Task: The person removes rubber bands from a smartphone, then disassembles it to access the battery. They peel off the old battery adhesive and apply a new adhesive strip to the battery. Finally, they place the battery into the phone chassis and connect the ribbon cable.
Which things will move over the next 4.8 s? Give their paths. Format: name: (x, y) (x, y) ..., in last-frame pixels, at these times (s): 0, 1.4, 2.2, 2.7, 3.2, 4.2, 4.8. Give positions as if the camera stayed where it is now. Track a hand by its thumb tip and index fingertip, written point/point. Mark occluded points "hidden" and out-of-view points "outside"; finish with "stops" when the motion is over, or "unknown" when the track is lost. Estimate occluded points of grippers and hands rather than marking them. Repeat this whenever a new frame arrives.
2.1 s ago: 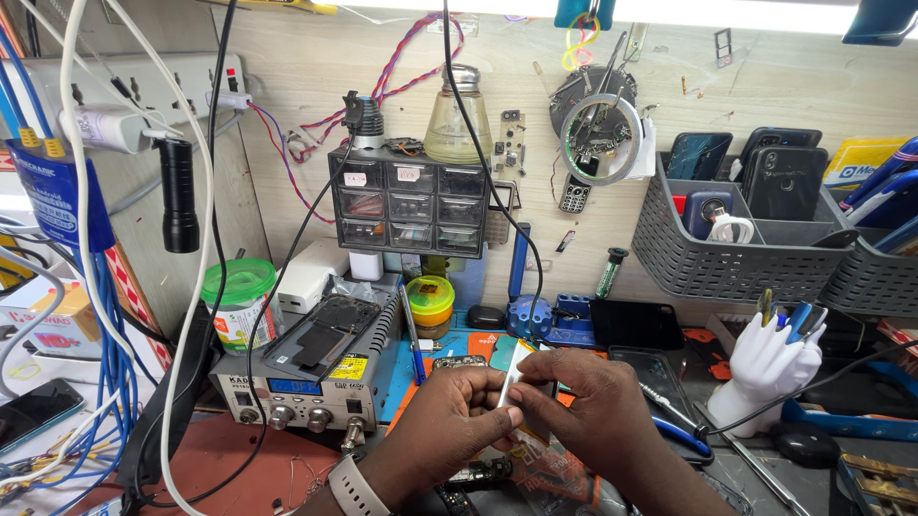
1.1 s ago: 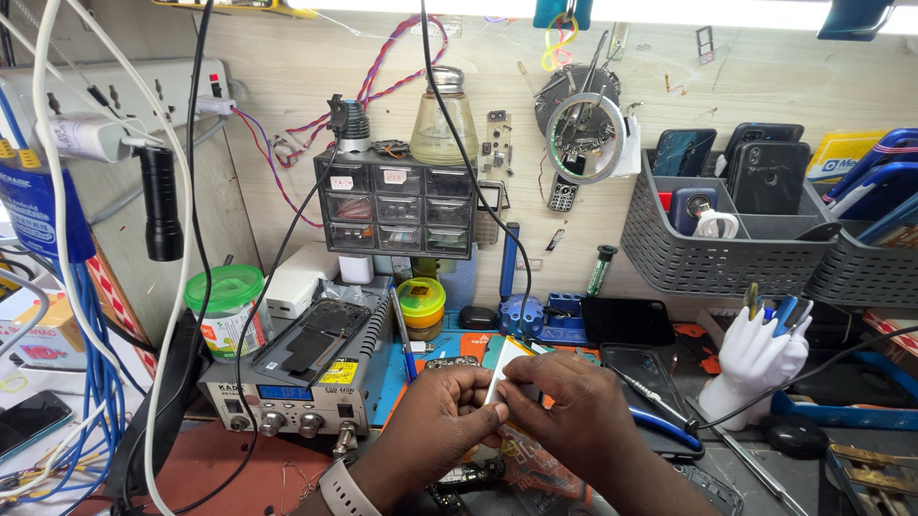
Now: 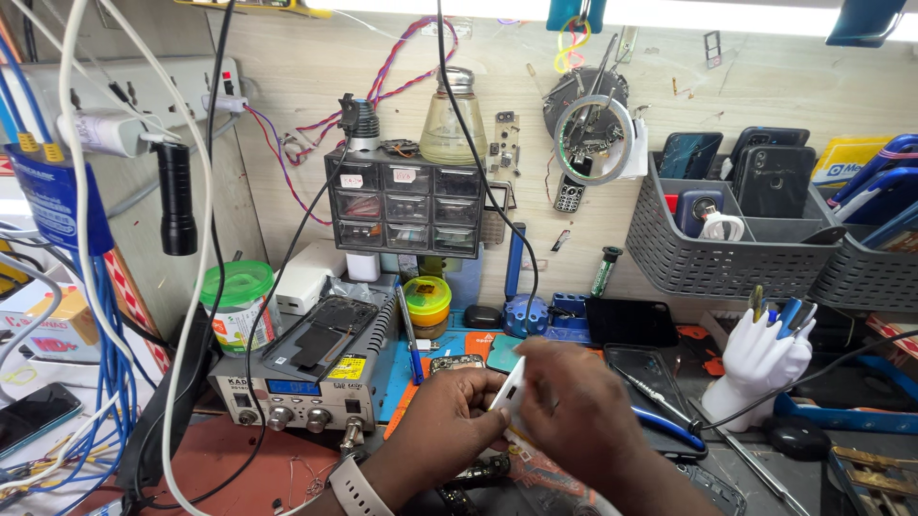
white phone battery: (511, 387) (552, 368) (515, 388) (508, 402) (495, 413) (510, 413) (517, 417)
opened smartphone chassis: (466, 416) (474, 402) (481, 381) (504, 393) (493, 400) (508, 396) (517, 398)
left hand: (510, 414)/(522, 398) (502, 441)/(429, 345) (449, 361)/(470, 356) (462, 364)/(484, 356) (483, 382)/(491, 353) (503, 407)/(500, 393) (510, 412)/(506, 401)
right hand: (529, 382)/(527, 347) (565, 353)/(557, 351) (543, 372)/(529, 370) (533, 383)/(525, 377) (513, 400)/(528, 386) (536, 360)/(530, 355) (543, 371)/(539, 361)

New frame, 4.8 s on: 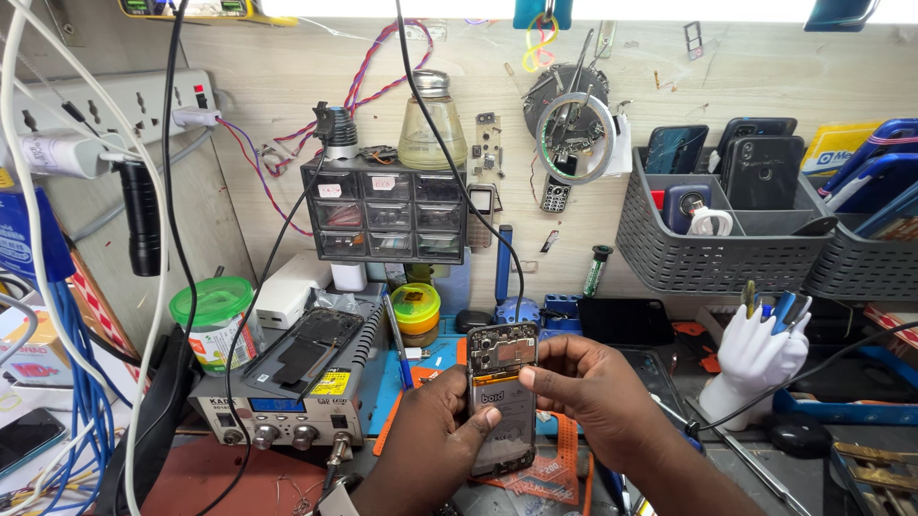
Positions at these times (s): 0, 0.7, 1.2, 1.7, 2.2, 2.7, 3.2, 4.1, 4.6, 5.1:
white phone battery: (503, 420) (512, 425) (493, 405) (486, 384) (480, 375) (452, 348) stops
opened smartphone chassis: (502, 401) (511, 405) (489, 393) (483, 376) (477, 368) (448, 342) stops
left hand: (496, 415)/(492, 404) (504, 419)/(500, 405) (480, 390)/(485, 371) (479, 388)/(488, 377) (476, 381)/(480, 363) (444, 354)/(451, 335) (428, 344)/(445, 329) stops
right hand: (528, 373)/(525, 362) (535, 368)/(522, 357) (513, 400)/(500, 386) (512, 404)/(499, 395) (503, 426)/(493, 382) (500, 407)/(500, 373) (428, 502)/(423, 482) (457, 456)/(466, 447) (420, 502)/(418, 489) (418, 496)/(420, 482)

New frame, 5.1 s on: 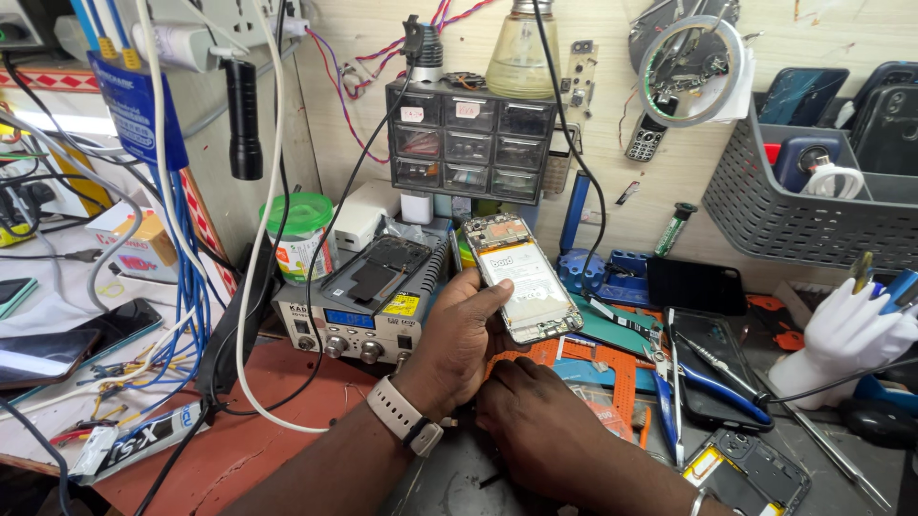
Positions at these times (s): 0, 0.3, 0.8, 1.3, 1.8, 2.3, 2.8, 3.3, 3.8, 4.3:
white phone battery: (525, 285) (525, 285) (523, 285) (518, 281) (522, 285) (519, 285) (513, 274) (503, 270) (512, 266) (514, 283)
opened smartphone chassis: (521, 278) (522, 277) (518, 278) (515, 274) (519, 278) (515, 277) (510, 269) (499, 263) (506, 255) (508, 274)
small black loudspeaker module: (499, 438) (499, 438) hidden hidden hidden hidden (495, 433) (551, 386) (567, 349) (601, 375)
left hand: (505, 282)/(520, 271) (503, 280)/(519, 269) (501, 280)/(517, 268) (497, 276)/(513, 267) (503, 280)/(517, 269) (499, 281)/(514, 270) (490, 270)/(506, 260) (487, 270)/(498, 254) (505, 275)/(508, 251) (509, 286)/(462, 224)
right hand: (481, 423)/(483, 411) (503, 415)/(494, 402) (494, 424)/(493, 423) (486, 429)/(491, 408) (480, 425)/(486, 416) (492, 416)/(498, 399) (518, 492)/(501, 453) (596, 366)/(584, 372) (608, 318)/(596, 308) (601, 322)/(594, 323)

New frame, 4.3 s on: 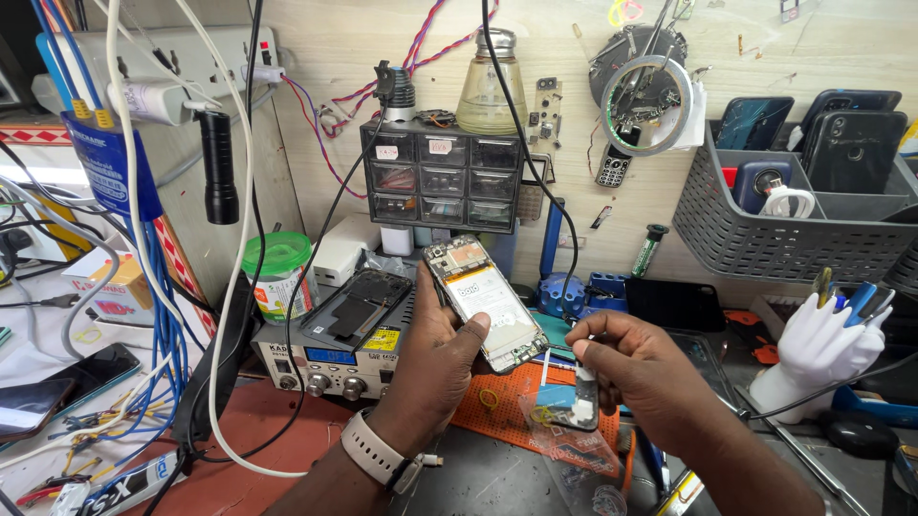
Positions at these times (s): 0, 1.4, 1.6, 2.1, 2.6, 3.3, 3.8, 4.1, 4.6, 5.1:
white phone battery: (491, 312) (494, 317) (493, 317) (499, 308) (495, 306) (503, 317) (501, 326) (508, 327) (517, 323) (527, 310)
opened smartphone chassis: (485, 304) (489, 310) (488, 310) (494, 300) (491, 299) (501, 314) (496, 320) (504, 323) (513, 318) (523, 302)
small black loudspeaker module: (581, 400) hidden hidden hidden hidden (534, 379) (535, 378) (538, 379) (544, 372) (553, 358)
left hand: (485, 316)/(439, 256) (487, 318)/(505, 309) (499, 329)/(504, 312) (508, 345)/(510, 308) (501, 344)/(504, 305) (498, 346)/(484, 297) (501, 345)/(493, 304) (509, 353)/(497, 303) (511, 369)/(501, 296) (536, 379)/(502, 283)
right hand: (576, 347)/(571, 348) (532, 433)/(505, 355) (532, 439)/(507, 345) (525, 432)/(513, 346) (545, 391)/(541, 343) (564, 356)/(552, 341) (556, 357)/(555, 350) (560, 352)/(562, 351) (572, 340)/(568, 351) (580, 335)/(562, 349)

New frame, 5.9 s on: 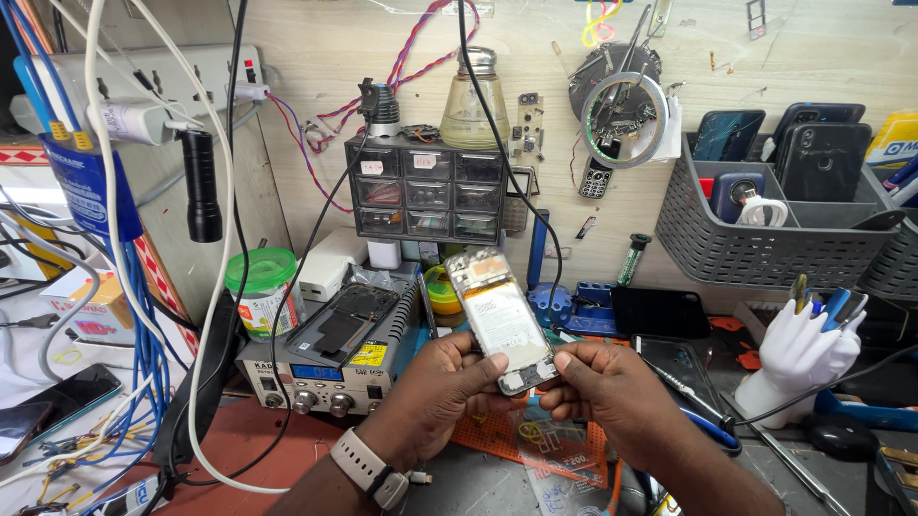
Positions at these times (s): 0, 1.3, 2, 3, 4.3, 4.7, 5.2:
white phone battery: (505, 327) (491, 335) (490, 335) (493, 334) (508, 343) (525, 354) (526, 341)
opened smartphone chassis: (502, 320) (484, 326) (484, 328) (489, 328) (503, 338) (522, 345) (523, 334)
small black loudspeaker module: (528, 377) (525, 376) (528, 378) (533, 378) (539, 382) (543, 407) (543, 396)
left hand: (504, 353)/(517, 348) (488, 345)/(498, 344) (488, 345)/(500, 344) (496, 349)/(506, 352) (498, 359)/(505, 346) (504, 368)/(519, 362) (507, 356)/(524, 354)
right hand: (561, 352)/(540, 371) (504, 406)/(550, 326) (508, 413)/(555, 320) (509, 411)/(556, 321) (569, 351)/(559, 372) (567, 350)/(555, 369) (574, 348)/(549, 362)

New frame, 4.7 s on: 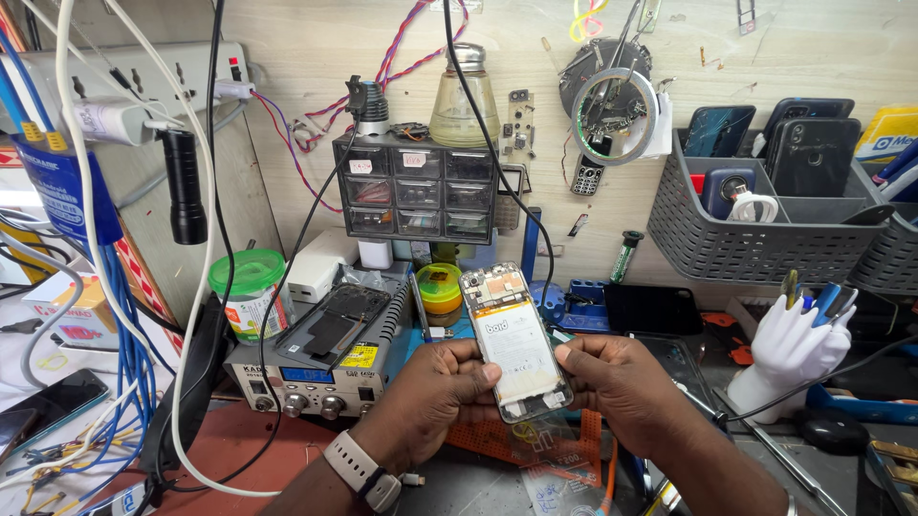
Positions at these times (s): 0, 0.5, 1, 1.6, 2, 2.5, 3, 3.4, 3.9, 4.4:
white phone battery: (516, 351) (518, 338) (518, 329) (520, 333) (511, 352) (530, 434) (497, 413) (505, 417) stops
opened smartphone chassis: (514, 343) (515, 331) (516, 317) (519, 326) (510, 345) (530, 422) (496, 406) (504, 410) stops
small black loudspeaker module: (535, 404) (535, 393) (532, 383) (534, 382) (528, 402) (527, 501) (496, 468) stops
left hand: (496, 365)/(511, 359) (498, 353)/(516, 352) (510, 393)/(522, 377) (494, 361)/(512, 380) (488, 352)/(500, 355) (510, 373)/(531, 390) (475, 353)/(495, 363) (464, 398)/(482, 373) (467, 357)/(484, 369) (476, 379)/(493, 366)
right hand: (559, 346)/(547, 365) (566, 344)/(541, 358) (567, 338)/(540, 353) (565, 341)/(542, 353) (554, 351)/(534, 365) (552, 348)/(539, 366) (500, 340)/(517, 322) (397, 311)/(370, 297) (385, 318)/(384, 297) (385, 321)/(380, 306)

